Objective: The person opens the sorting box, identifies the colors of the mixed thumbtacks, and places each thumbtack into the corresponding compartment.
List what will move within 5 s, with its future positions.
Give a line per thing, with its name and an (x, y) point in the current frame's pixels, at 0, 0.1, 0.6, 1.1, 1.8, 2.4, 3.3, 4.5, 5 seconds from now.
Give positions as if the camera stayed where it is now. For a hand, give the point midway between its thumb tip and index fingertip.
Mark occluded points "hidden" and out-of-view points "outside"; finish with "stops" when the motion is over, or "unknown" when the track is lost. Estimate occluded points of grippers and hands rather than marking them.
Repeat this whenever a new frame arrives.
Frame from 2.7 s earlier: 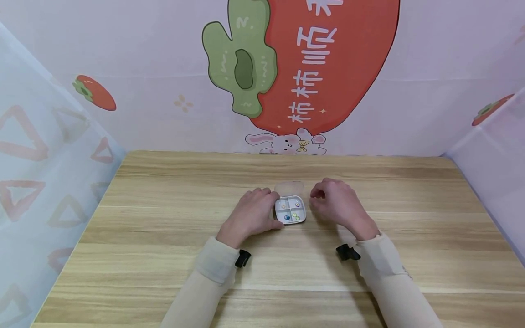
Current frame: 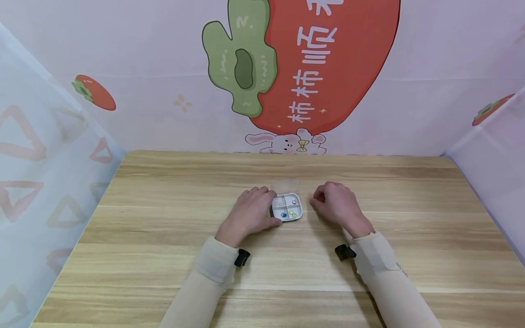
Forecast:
small pale orange thumbtack: (310, 201) (311, 201) (313, 202) (310, 196) (303, 196) (294, 203) (291, 206) stops
right hand: (310, 202) (310, 202) (311, 202) (308, 198) (300, 199) (291, 206) stops

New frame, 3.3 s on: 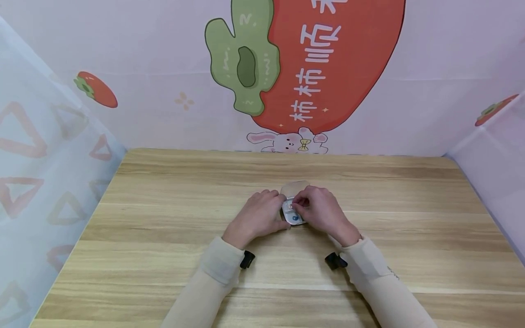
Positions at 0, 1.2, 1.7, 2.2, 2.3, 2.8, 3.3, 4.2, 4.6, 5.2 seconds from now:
right hand: (290, 207) (290, 207) (290, 207) (302, 199) (303, 197) (303, 182) (298, 184) (297, 185) (295, 194) (295, 202)

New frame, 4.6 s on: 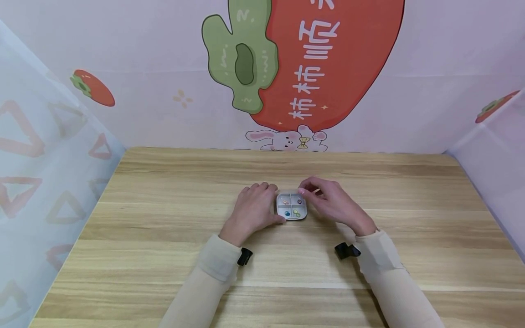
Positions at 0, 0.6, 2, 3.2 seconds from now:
right hand: (295, 193) (294, 200) (290, 207) (290, 209)

